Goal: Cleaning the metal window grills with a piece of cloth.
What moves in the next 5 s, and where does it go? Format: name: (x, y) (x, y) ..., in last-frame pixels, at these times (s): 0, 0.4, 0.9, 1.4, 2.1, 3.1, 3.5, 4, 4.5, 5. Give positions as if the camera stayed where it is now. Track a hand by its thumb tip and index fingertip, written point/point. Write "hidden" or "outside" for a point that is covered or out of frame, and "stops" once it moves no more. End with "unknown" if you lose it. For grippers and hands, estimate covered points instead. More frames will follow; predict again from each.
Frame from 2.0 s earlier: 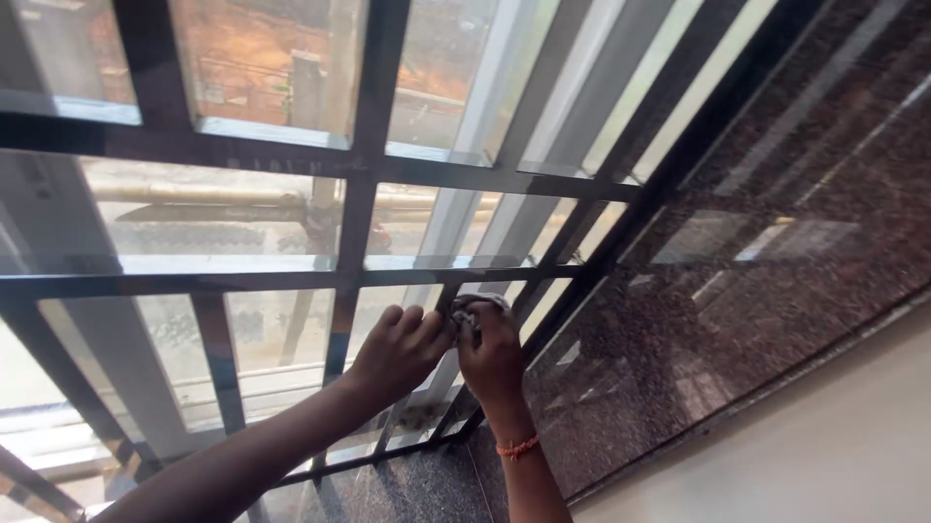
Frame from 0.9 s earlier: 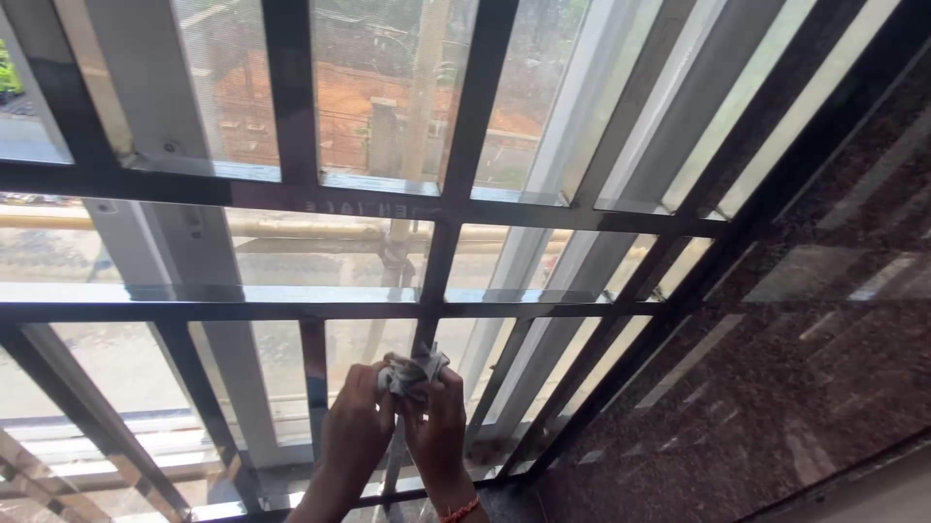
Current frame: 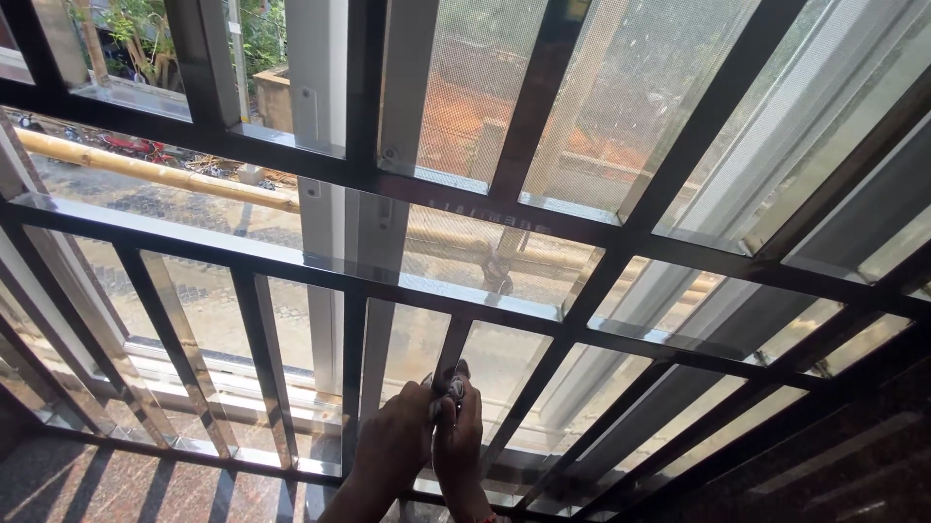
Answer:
grey cleaning cloth: (448, 389) (437, 394) (351, 402) (363, 332) (342, 343) (341, 423) (345, 374) (193, 363) (82, 273) (152, 363)
left hand: (434, 407)/(428, 391) (411, 416)/(414, 394) (326, 417)/(329, 397) (326, 365)/(326, 346) (313, 365)/(320, 337) (323, 442)/(322, 424) (321, 391)/(320, 374) (115, 349)/(119, 338) (61, 290)/(52, 248) (135, 375)/(147, 328)
right hand: (447, 396)/(455, 372) (437, 398)/(459, 373) (327, 429)/(350, 392) (334, 367)/(369, 335) (331, 360)/(359, 324) (347, 439)/(357, 409) (329, 427)/(362, 396) (235, 381)/(272, 372) (77, 312)/(101, 259) (152, 387)/(174, 359)

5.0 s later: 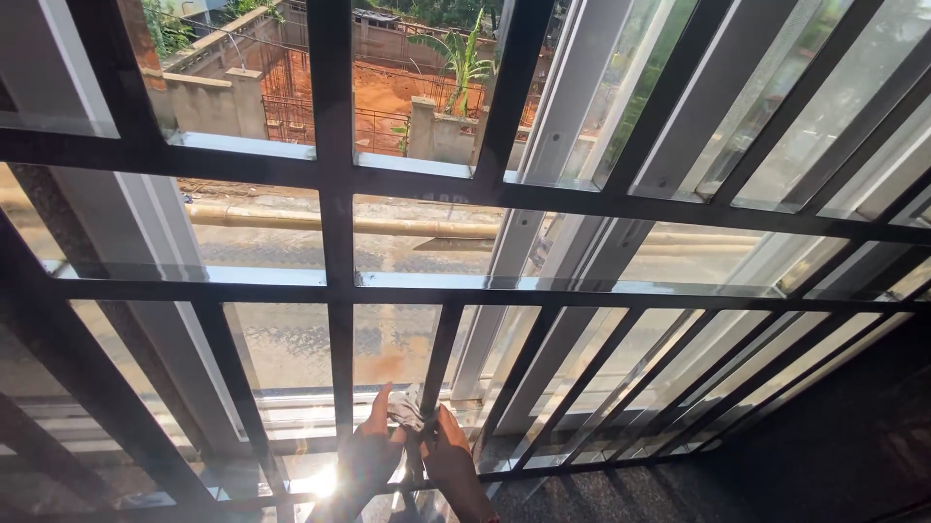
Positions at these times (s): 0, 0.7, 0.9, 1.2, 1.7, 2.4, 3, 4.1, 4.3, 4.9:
grey cleaning cloth: (410, 414) (412, 432) (417, 409) (370, 414) (347, 358) (223, 414) (232, 376) (222, 390) (228, 381) (213, 371)
left hand: (402, 428)/(386, 383) (394, 438)/(389, 426) (402, 434)/(391, 409) (372, 473)/(349, 436) (348, 411)/(338, 375) (193, 427)/(200, 408) (240, 398)/(218, 364) (214, 400)/(208, 369) (234, 397)/(224, 390) (196, 387)/(168, 345)
right hand: (421, 436)/(430, 405) (414, 445)/(432, 417) (411, 429)/(442, 401) (363, 455)/(378, 422) (356, 365)/(355, 354) (250, 421)/(242, 385) (253, 368)/(246, 353) (244, 391)/(255, 374) (225, 389)/(225, 364) (230, 374)/(232, 338)

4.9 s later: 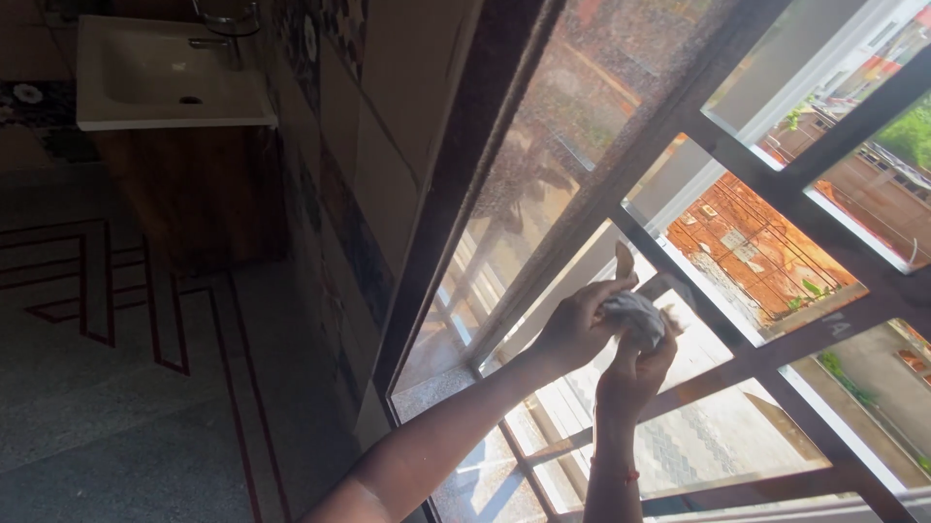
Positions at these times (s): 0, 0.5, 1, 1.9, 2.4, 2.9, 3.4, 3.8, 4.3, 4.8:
grey cleaning cloth: (633, 318) (544, 399) (649, 440) outside outside outside outside outside outside outside
left hand: (622, 317)/(633, 282) (534, 390)/(531, 383) (636, 426)/(642, 397) outside outside outside outside outside outside outside
right hand: (637, 330)/(657, 313) (560, 409)/(559, 393) (667, 464)/(681, 449) outside outside outside outside outside outside outside

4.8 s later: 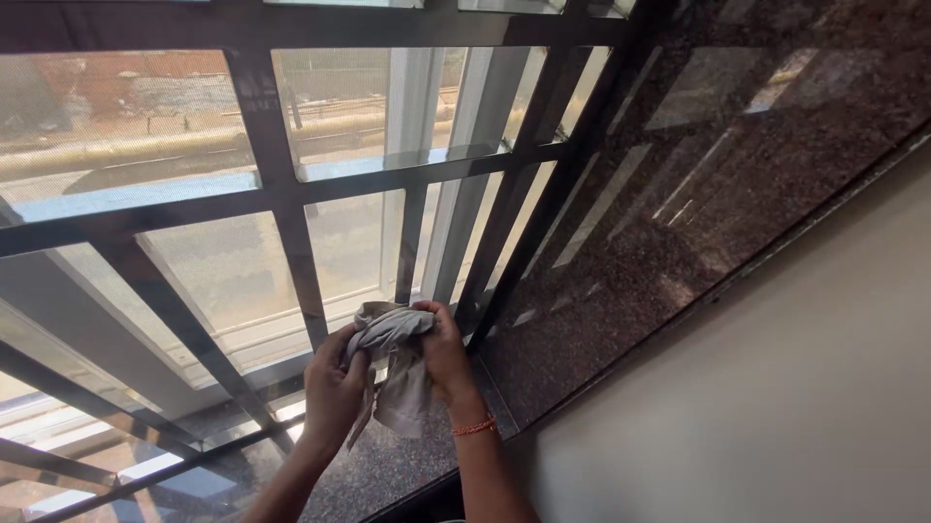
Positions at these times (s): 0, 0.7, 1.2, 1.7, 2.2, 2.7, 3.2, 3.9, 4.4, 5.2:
grey cleaning cloth: (393, 337) (414, 279) (417, 283) (419, 272) (417, 270) (404, 297) (401, 295) (398, 353) (417, 295) (406, 310)
left hand: (366, 352)/(364, 328) (409, 285)/(404, 266) (415, 284)/(408, 272) (397, 284)/(397, 277) (417, 287)/(399, 253) (419, 300)/(407, 289) (414, 299)/(396, 277) (399, 351)/(401, 353) (378, 303)/(376, 294) (409, 315)/(395, 305)
right hand: (412, 325)/(411, 307) (426, 297)/(431, 263) (424, 307)/(393, 327) (415, 293)/(411, 279) (424, 287)/(420, 284) (415, 313)/(409, 320) (409, 318)/(408, 315) (400, 328)/(411, 335) (446, 284)/(453, 261) (400, 331)/(397, 321)

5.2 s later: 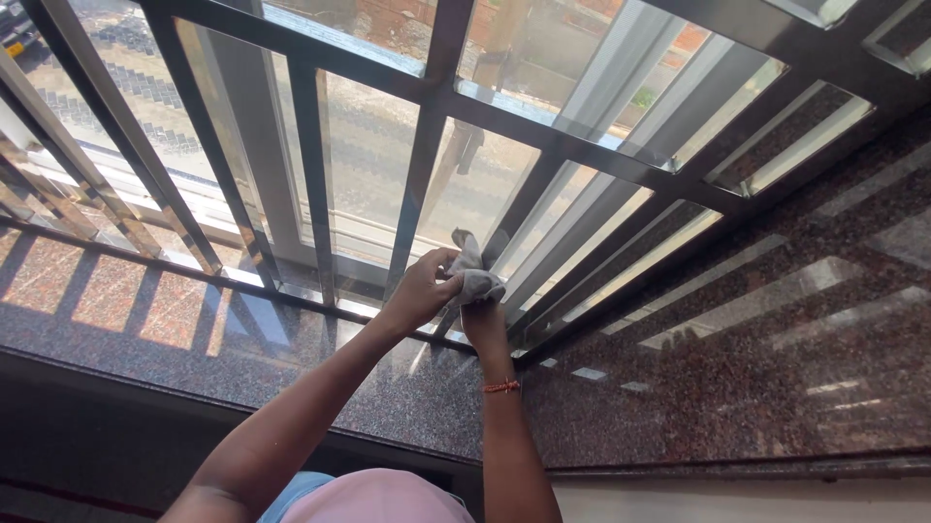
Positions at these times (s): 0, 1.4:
grey cleaning cloth: (474, 276) (519, 262)
left hand: (470, 275)/(466, 262) (500, 273)/(485, 225)
right hand: (461, 294)/(464, 285) (523, 271)/(553, 254)

